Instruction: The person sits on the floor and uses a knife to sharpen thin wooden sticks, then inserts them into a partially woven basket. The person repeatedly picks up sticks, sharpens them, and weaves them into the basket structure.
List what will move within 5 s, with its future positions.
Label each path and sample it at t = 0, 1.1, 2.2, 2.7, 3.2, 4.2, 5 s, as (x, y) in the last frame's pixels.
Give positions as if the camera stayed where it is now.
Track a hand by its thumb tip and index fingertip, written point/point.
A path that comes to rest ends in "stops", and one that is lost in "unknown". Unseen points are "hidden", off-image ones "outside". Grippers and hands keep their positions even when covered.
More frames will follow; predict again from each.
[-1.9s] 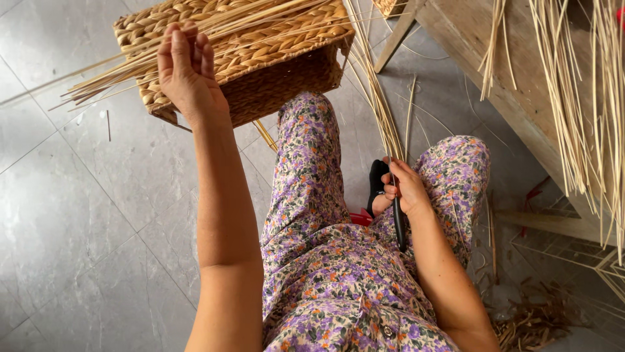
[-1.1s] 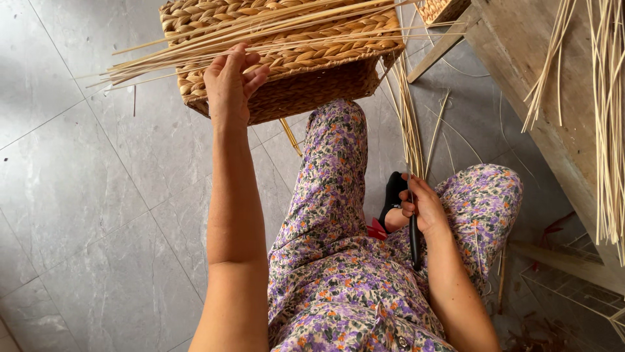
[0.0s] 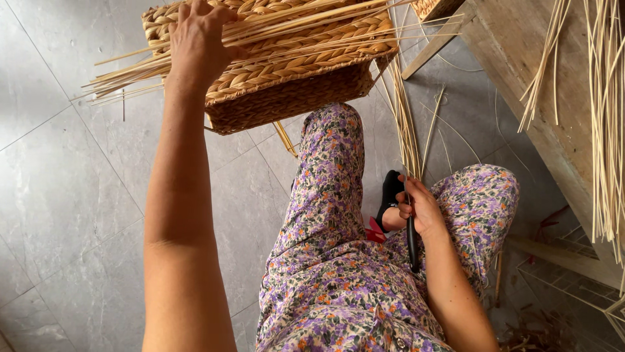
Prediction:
black-handled knife: (410, 221) (410, 221) (411, 220) (410, 220) (410, 216) (600, 306) (453, 237)
long bamboo stick: hidden hidden (221, 18) (208, 1) (171, 22) (589, 250) (483, 201)
left hand: (247, 58)/(232, 19) (225, 27)/(221, 12) (212, 14)/(215, 11) (200, 0)/outside outside (523, 209)/(550, 196) (467, 207)/(498, 191)
right hand: (409, 182)/(401, 178) (408, 182)/(401, 179) (409, 181)/(402, 178) (409, 179)/(401, 177) (409, 176)/(401, 173) outside/(624, 277) (470, 220)/(458, 175)

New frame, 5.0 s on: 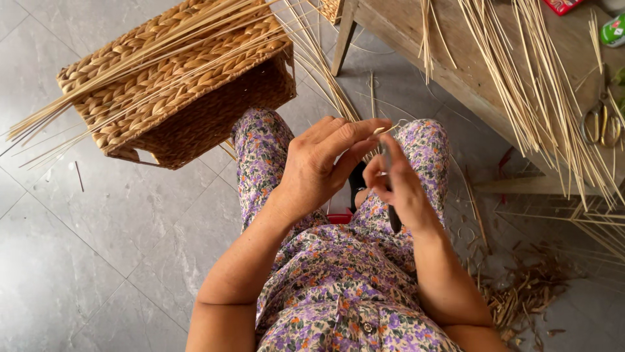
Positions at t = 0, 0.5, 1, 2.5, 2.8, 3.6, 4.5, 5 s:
black-handled knife: (390, 186) (397, 198) (397, 200) (371, 201) (364, 196) (367, 190) (398, 203) (390, 201)
long bamboo stick: (379, 135) (381, 150) (381, 150) (362, 126) (287, 130) (182, 124) (384, 150) (374, 148)
left hand: (373, 146)/(383, 120) (376, 157)/(383, 137) (371, 159)/(384, 138) (357, 127)/(364, 115) (230, 115)/(243, 104) (23, 249)/(21, 228) (382, 157)/(380, 143) (373, 153)/(373, 142)
right hand: (393, 163)/(379, 131) (408, 177)/(395, 139) (410, 175)/(394, 145) (354, 151)/(348, 139) (344, 157)/(342, 153) (357, 149)/(355, 149) (416, 193)/(404, 138) (399, 187)/(385, 138)

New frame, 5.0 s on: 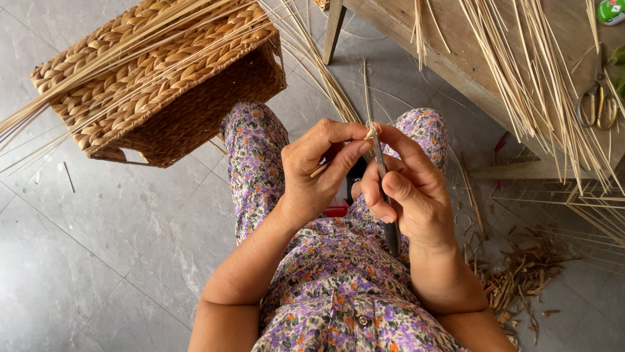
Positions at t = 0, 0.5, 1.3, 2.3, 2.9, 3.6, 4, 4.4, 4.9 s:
black-handled knife: (385, 191) (387, 193) (434, 174) (388, 192) (383, 173) (382, 168) (451, 49) (436, 16) (411, 60)
long bamboo stick: (367, 137) (366, 145) (254, 123) (355, 150) (304, 165) (292, 137) (295, 128) (297, 127) (299, 124)
left hand: (366, 143)/(365, 131) (362, 152)/(365, 142) (201, 104)/(200, 106) (354, 153)/(353, 143) (309, 166)/(301, 161) (291, 141)/(285, 135) (296, 133)/(294, 128) (296, 130)/(294, 126) (299, 129)/(298, 125)
right hand: (393, 177)/(378, 126) (406, 179)/(378, 134) (443, 138)/(438, 115) (400, 172)/(376, 136) (389, 132)/(371, 119) (384, 115)/(372, 112) (433, 24)/(442, 40) (403, 4)/outside outside

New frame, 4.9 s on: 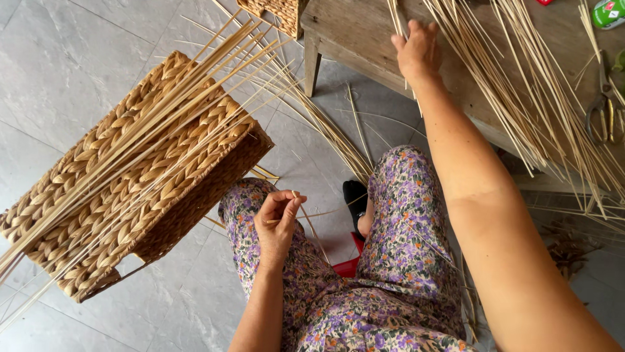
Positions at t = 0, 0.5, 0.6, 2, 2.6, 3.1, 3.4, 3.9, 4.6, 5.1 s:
black-handled knife: (406, 121) (381, 234) (377, 261) (400, 329) (405, 336) (405, 337) (404, 341) (405, 333) (401, 317) (387, 293)
long bamboo stick: (296, 196) (315, 199) (323, 204) (362, 264) (370, 272) (370, 271) (371, 271) (369, 271) (377, 255) (343, 256)
left hand: (297, 201)/(295, 196) (315, 205)/(310, 201) (322, 210)/(316, 205) (359, 264)/(358, 262) (370, 273)/(365, 271) (366, 270)/(364, 268) (367, 269)/(365, 269) (366, 268)/(364, 270) (352, 257)/(339, 238) (338, 276)/(334, 280)
right hand: (394, 31)/(414, 13) (374, 197)/(354, 167) (369, 224)/(347, 192) (394, 297)/(371, 259) (406, 306)/(379, 263) (404, 308)/(378, 262) (400, 309)/(376, 264) (402, 300)/(376, 261) (384, 269)/(365, 240) (353, 249)/(340, 235)

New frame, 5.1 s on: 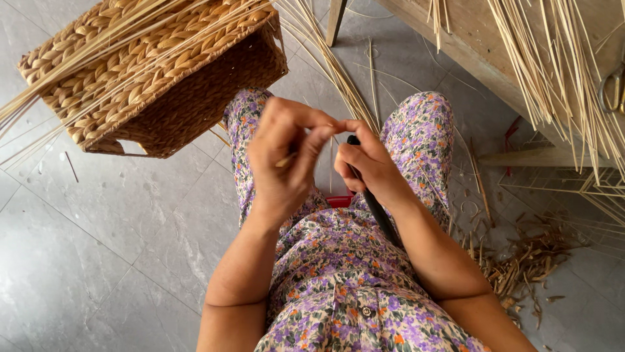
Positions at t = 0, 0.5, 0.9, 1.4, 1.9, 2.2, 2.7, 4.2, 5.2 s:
black-handled knife: (369, 196) (368, 179) (397, 170) (478, 163) (322, 173) (313, 146) (278, 31) (248, 17) hidden
long bamboo stick: (334, 135) (291, 139) (249, 144) (201, 163) (205, 184) (146, 164) (152, 65) stops
left hand: (326, 124)/(323, 124) (321, 136)/(298, 76) (130, 149)/(188, 166) outside/(48, 214) (101, 178)/(167, 191) outside (3, 159)/(6, 148) (150, 72)/(150, 60) (153, 72)/(145, 57)
right hand: (345, 148)/(335, 136) (345, 136)/(342, 124) (377, 119)/(380, 103) (483, 111)/(491, 98) (302, 196)/(301, 157) (287, 155)/(290, 150) (230, 36)/(238, 27) (205, 13)/(206, 5) unknown

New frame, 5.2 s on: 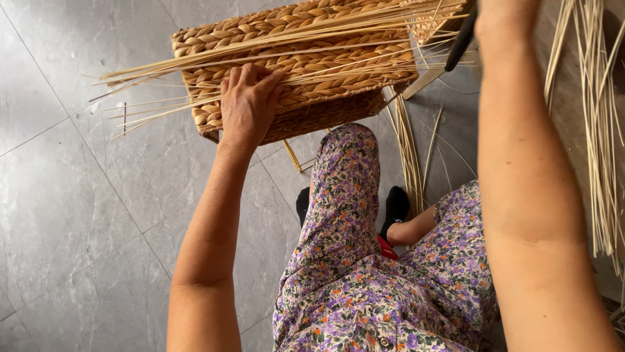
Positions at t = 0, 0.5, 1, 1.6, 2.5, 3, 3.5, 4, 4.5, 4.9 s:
black-handled knife: hidden hidden (477, 180) (507, 294) (512, 325) (508, 321) (496, 312) (447, 270) (447, 254) (480, 258)
long bamboo stick: hidden hidden (480, 173) (506, 258) (507, 255) (505, 259) (499, 242) (452, 232) (385, 174) (418, 172)
left hand: (281, 87)/(280, 72) (293, 92)/(289, 57) (448, 304)/(474, 303) (484, 264)/(515, 253) (481, 262)/(511, 253) (483, 258)/(512, 254) (486, 252)/(503, 236) (481, 257)/(481, 254) (350, 187)/(342, 168) (324, 161)/(317, 162)

